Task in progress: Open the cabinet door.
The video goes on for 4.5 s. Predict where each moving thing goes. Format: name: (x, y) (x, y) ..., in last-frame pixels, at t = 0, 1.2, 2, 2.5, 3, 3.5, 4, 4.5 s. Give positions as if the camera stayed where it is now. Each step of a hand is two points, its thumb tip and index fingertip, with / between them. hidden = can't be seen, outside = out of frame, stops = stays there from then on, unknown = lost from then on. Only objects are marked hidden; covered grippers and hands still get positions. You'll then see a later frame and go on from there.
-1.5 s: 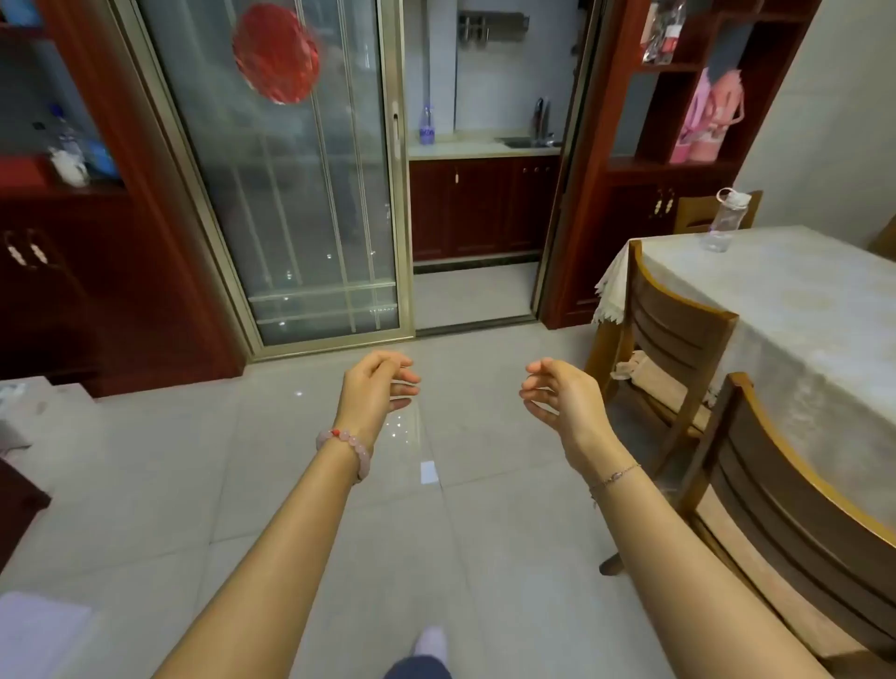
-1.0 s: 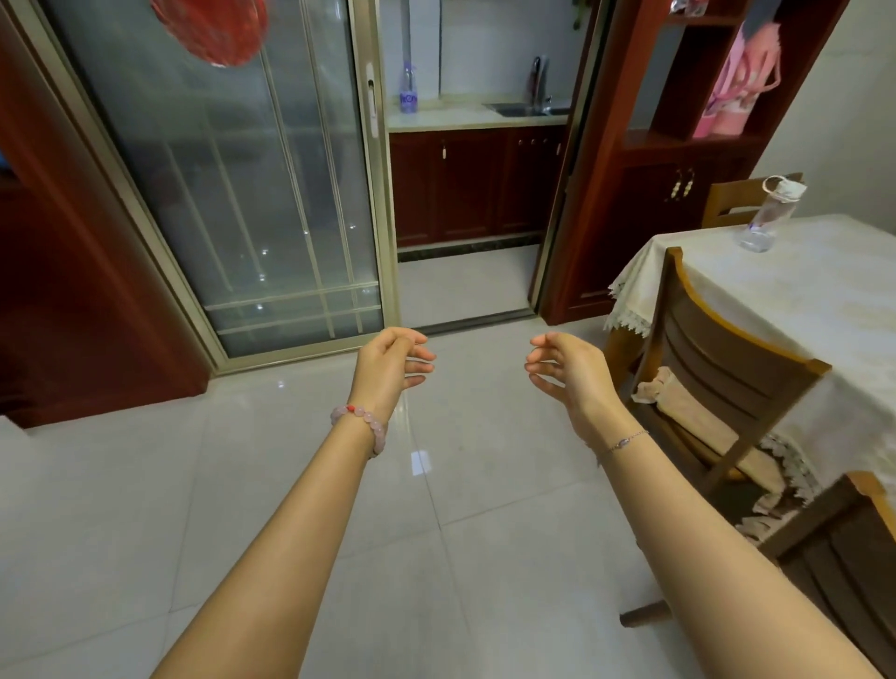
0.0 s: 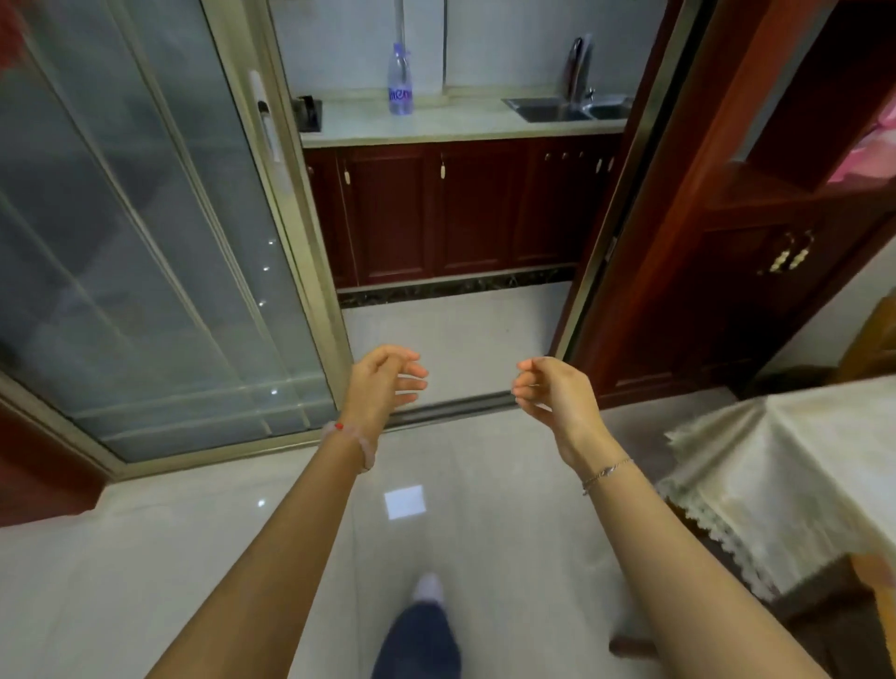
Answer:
red-brown wooden cabinet door: hidden (201, 231) (201, 231) (201, 231) (201, 231) (201, 231) (190, 228) (183, 232)
left hand: (404, 353)/(421, 360) (369, 153)/(379, 149) (278, 150)/(285, 145) (235, 150)/(241, 144) (212, 173)/(218, 169) (223, 192)/(216, 187) (216, 204)/(211, 203) (198, 212)/(195, 211)
right hand: (534, 365)/(516, 368) (418, 145)/(412, 144) (312, 144)/(308, 143) (268, 153)/(262, 152) (246, 181)/(240, 184) (243, 204)/(239, 199) (242, 218)/(231, 211) (231, 224)/(216, 217)

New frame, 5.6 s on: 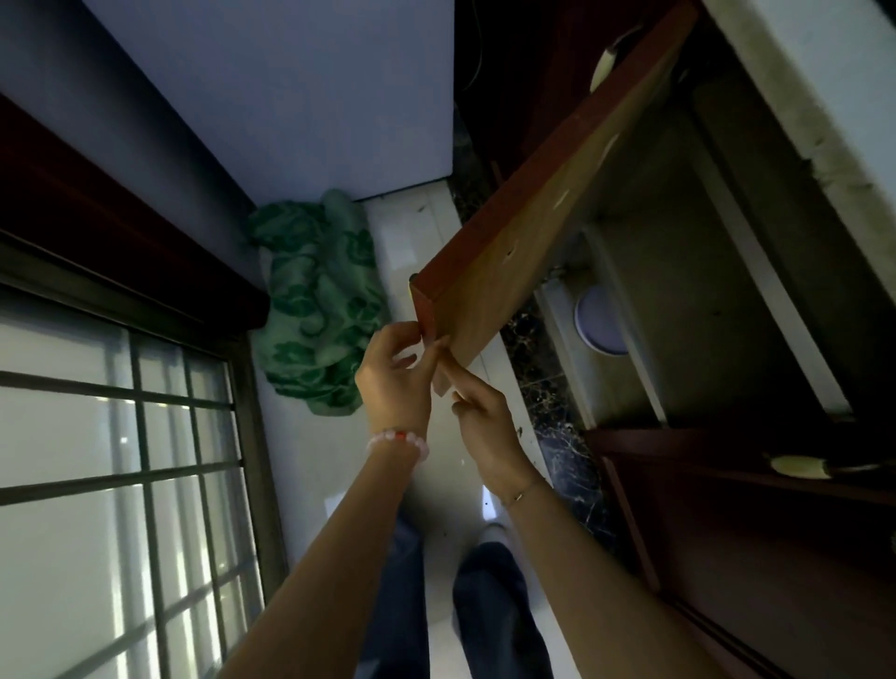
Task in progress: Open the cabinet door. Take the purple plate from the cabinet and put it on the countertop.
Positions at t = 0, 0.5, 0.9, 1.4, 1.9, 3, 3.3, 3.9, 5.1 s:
red-brown wooden cabinet door: (539, 224) (537, 193) (540, 182) (541, 172) (518, 182) (452, 153) stops
left hand: (442, 336)/(427, 328) (380, 265)/(363, 248) (345, 196)/(333, 183) (333, 157)/(325, 143) (336, 203)/(331, 189) (529, 320)/(536, 326) (552, 332)/(556, 336) (577, 319)/(581, 323) (573, 319)/(571, 323)
right hand: (453, 400)/(436, 349) (384, 327)/(375, 287) (338, 255)/(347, 228) (341, 244)/(349, 195) (375, 267)/(389, 221) (568, 346)/(563, 342) (581, 356)/(578, 352) (605, 351)/(605, 349) (600, 351)/(610, 352)

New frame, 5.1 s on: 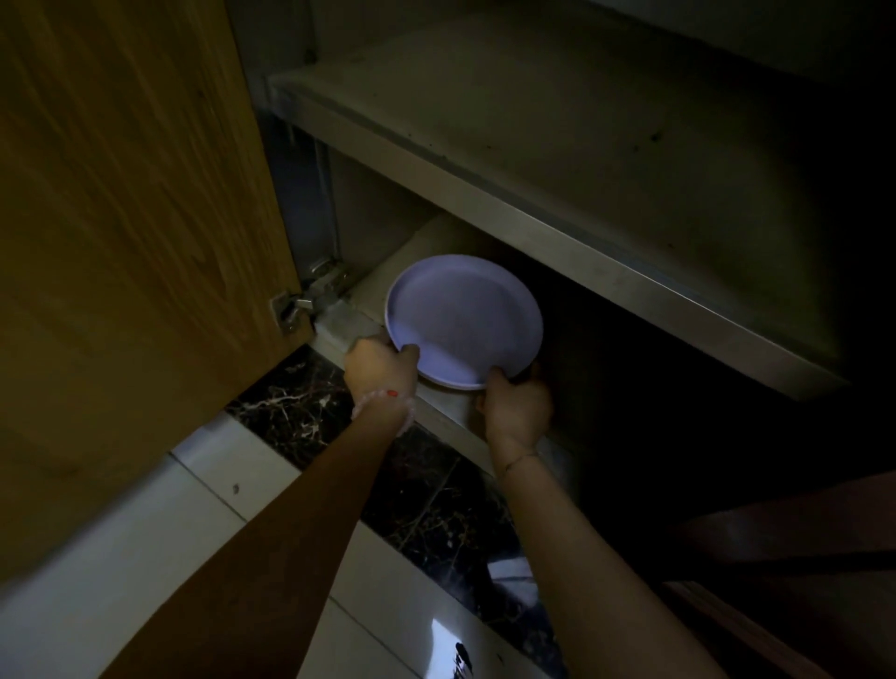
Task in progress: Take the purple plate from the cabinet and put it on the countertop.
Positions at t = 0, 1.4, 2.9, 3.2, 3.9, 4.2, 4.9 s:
purple plate: (463, 321) (57, 92) hidden hidden hidden hidden hidden

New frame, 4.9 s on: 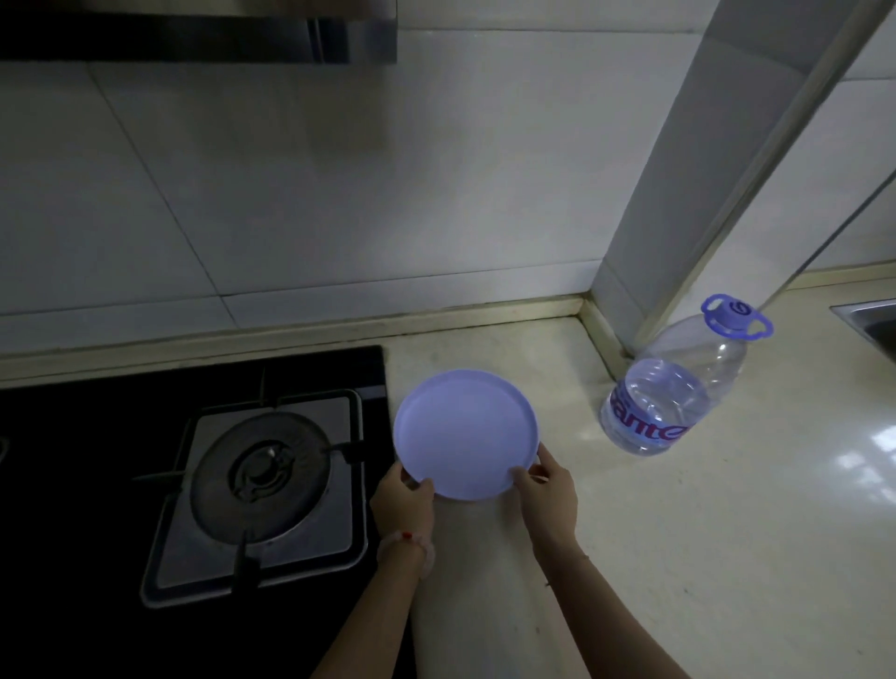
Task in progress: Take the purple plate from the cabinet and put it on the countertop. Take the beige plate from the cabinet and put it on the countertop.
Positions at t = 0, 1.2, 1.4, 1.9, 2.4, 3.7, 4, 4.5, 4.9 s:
purple plate: (466, 433) (443, 368) stops
left hand: (429, 479)/(432, 464) (418, 410)/(428, 395) (422, 433)/(430, 424) (422, 582)/(440, 583) outside outside outside outside outside
right hand: (509, 470)/(506, 446) (502, 423)/(515, 402) (514, 443)/(520, 418) (548, 570)/(533, 557) outside outside outside outside outside

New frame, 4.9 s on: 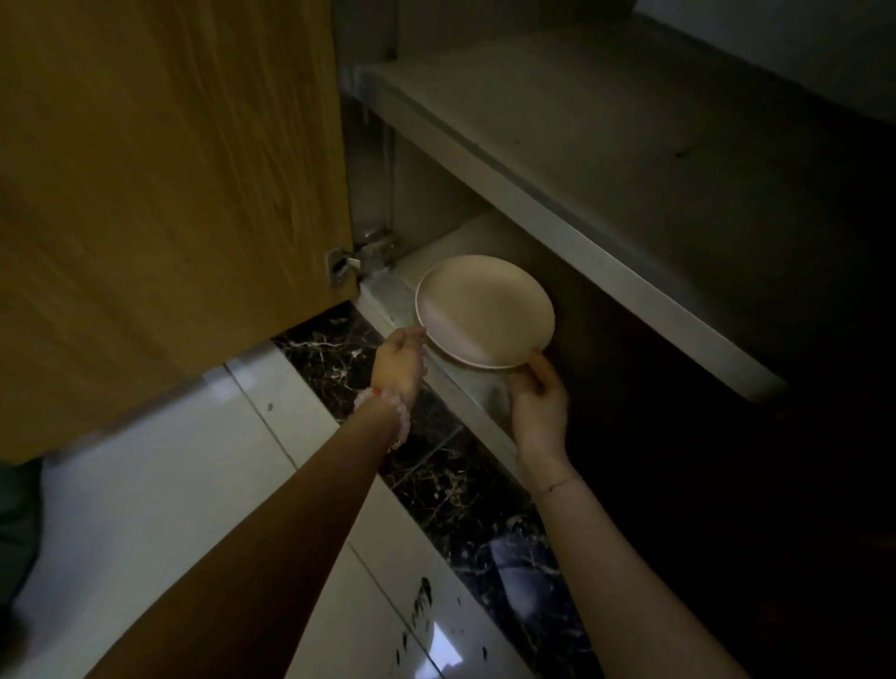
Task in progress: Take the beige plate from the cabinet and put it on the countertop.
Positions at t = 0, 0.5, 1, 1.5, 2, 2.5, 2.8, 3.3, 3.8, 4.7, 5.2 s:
beige plate: (484, 311) (484, 310) (482, 309) (410, 320) hidden hidden hidden hidden hidden hidden hidden
left hand: (413, 332)/(429, 333) (434, 337)/(430, 330) (436, 354)/(425, 343) (345, 395)/(328, 381) unknown
right hand: (512, 372)/(525, 347) (500, 359)/(518, 351) (493, 365)/(522, 351) (430, 415)/(493, 359) unknown

